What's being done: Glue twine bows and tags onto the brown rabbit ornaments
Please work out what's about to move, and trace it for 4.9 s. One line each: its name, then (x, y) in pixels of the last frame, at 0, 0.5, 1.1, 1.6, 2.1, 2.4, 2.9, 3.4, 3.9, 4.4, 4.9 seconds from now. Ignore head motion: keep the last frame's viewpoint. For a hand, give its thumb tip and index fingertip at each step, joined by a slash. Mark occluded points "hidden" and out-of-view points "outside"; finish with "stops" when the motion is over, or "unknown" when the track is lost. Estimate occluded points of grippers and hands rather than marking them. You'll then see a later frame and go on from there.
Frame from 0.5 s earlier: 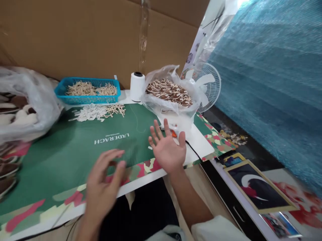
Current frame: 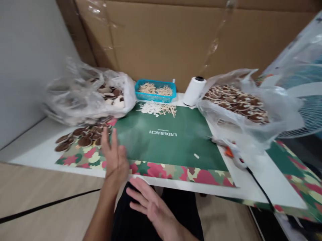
brown rabbit ornament: hidden (128, 149) (162, 158) (160, 151) stops
white hot glue gun: (229, 147) (228, 147) (231, 158) (186, 147) (186, 151) (186, 151) (189, 151) (190, 159) (191, 159) (194, 160) (234, 158)
left hand: (122, 146)/(114, 129) (131, 154)/(133, 146) (160, 163)/(162, 155) (160, 164)/(164, 157) (162, 166)/(166, 158) (162, 166)/(165, 158) (162, 166)/(166, 158) (162, 167)/(166, 161) stops
right hand: (154, 201)/(138, 178) (224, 158)/(235, 152) (224, 174)/(221, 165) (184, 156)/(179, 153) (189, 165)/(185, 165) (187, 163)/(186, 164) (189, 164)/(188, 166) (191, 173)/(188, 172) (191, 172)/(192, 175) (194, 176)/(192, 175) (228, 168)/(223, 163)

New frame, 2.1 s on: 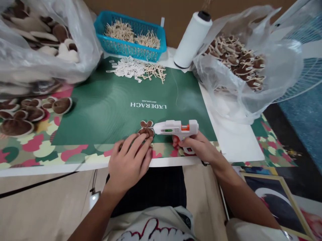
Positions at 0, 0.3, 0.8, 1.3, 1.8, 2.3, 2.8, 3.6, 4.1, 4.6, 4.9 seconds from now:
white hot glue gun: (178, 129) (178, 128) (181, 129) (182, 137) (183, 137) (187, 138) (228, 131) (224, 128) stops
small white tag: (188, 128) (188, 128) (188, 128) (188, 128) (188, 128) (188, 128) (188, 128) (173, 136) (159, 144) (157, 134) (154, 132)
left hand: (148, 148)/(153, 139) (148, 148)/(152, 139) (148, 148)/(153, 139) (148, 149)/(153, 142) (149, 149)/(152, 142) (149, 149)/(153, 142) (149, 149)/(154, 142) (147, 148)/(154, 142) (156, 149)/(158, 148) (148, 139)/(147, 129) (148, 137)/(150, 129)
right hand: (180, 144)/(176, 144) (178, 142)/(177, 143) (180, 143)/(179, 145) (183, 152)/(179, 151) (183, 152)/(184, 154) (186, 155)/(184, 154) (220, 142)/(214, 137) (187, 131)/(183, 135) (160, 140)/(161, 144) (162, 135)/(162, 140) (160, 132)/(158, 136)

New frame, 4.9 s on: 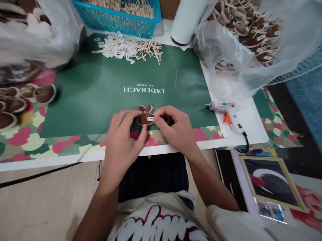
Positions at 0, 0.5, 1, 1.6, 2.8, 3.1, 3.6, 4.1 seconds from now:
brown rabbit ornament: (145, 116) (145, 117) (143, 116) (142, 115) (135, 113) stops
small white tag: (150, 118) (149, 120) (149, 118) (147, 118) (141, 115) stops
left hand: (144, 124)/(146, 115) (145, 125)/(146, 116) (144, 125)/(145, 115) (141, 124)/(142, 114) (138, 121)/(131, 106) (138, 120)/(135, 107) (140, 119)/(138, 113) (140, 119)/(138, 110)
right hand: (157, 118)/(155, 122) (161, 122)/(156, 120) (154, 130)/(148, 118) (156, 130)/(145, 120) (142, 102)/(139, 105) (140, 106)/(136, 110) (143, 108)/(137, 114) (140, 111)/(137, 114)

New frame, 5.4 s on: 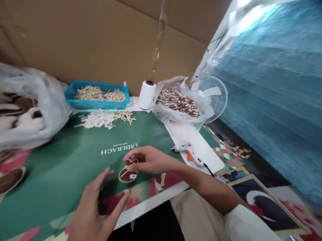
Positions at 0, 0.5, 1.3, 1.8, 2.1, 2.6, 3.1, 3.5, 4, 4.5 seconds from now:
brown rabbit ornament: (128, 173) (183, 105) hidden hidden hidden hidden hidden hidden hidden hidden
white hot glue gun: (188, 151) (188, 151) (193, 154) (176, 158) (171, 160) (169, 162) (170, 163) (174, 164) (173, 170) (176, 171)
right hand: (127, 168)/(126, 161) (181, 105)/(179, 105) (194, 156)/(198, 161) (176, 173)/(171, 169) (174, 175)/(169, 173) (173, 176)/(170, 175) (174, 178)/(171, 176) (177, 180)/(174, 178) (178, 185)/(177, 185) (181, 185)/(182, 187)

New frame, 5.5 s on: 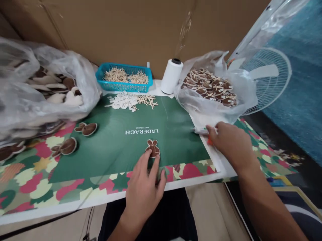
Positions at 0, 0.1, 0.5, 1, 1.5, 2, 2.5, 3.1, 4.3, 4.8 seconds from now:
twine bow: hidden hidden (151, 108) (153, 144) (153, 146) (155, 144) (154, 145) (155, 143) stops
left hand: (160, 170)/(159, 156) (159, 170)/(159, 156) (159, 170)/(158, 157) (162, 169)/(161, 155) (163, 169)/(162, 155) (150, 148)/(152, 144) (152, 147)/(154, 146) (152, 145)/(156, 145) (155, 142)/(157, 143) (155, 143)/(158, 142)
right hand: (202, 127)/(208, 135) (179, 120)/(180, 123) (153, 109)/(151, 111) (156, 143)/(153, 145) (158, 144)/(155, 146) (157, 143)/(158, 146) (156, 144)/(155, 144) (157, 140)/(157, 144) (160, 142)/(160, 145) (157, 141)/(162, 145)

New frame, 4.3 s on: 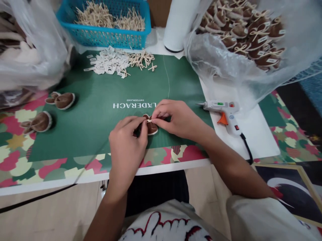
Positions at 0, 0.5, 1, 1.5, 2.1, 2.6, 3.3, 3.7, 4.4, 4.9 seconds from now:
brown rabbit ornament: (150, 126) (151, 126) (149, 126) (143, 130) stops
twine bow: (149, 120) (150, 121) (150, 119) (143, 123) (143, 122) (144, 121) (142, 123) (142, 122) (144, 122) (144, 122)
small white tag: hidden hidden hidden hidden hidden hidden hidden (122, 83) (154, 129) (150, 129)
left hand: (146, 121)/(150, 121) (147, 121)/(152, 120) (141, 121)/(146, 119) (143, 136)/(141, 120) (142, 136)/(140, 121) (143, 136)/(141, 121) (145, 132)/(139, 118) (137, 128)/(138, 124) (147, 134)/(144, 121) (147, 134)/(145, 122)
right hand: (155, 120)/(154, 124) (150, 119)/(156, 124) (153, 114)/(155, 115) (115, 79)/(114, 77) (120, 78)/(123, 81) (124, 79)/(123, 82) (122, 83)/(120, 82) (129, 82)/(122, 85) (159, 126)/(157, 124) (153, 126)/(155, 122)

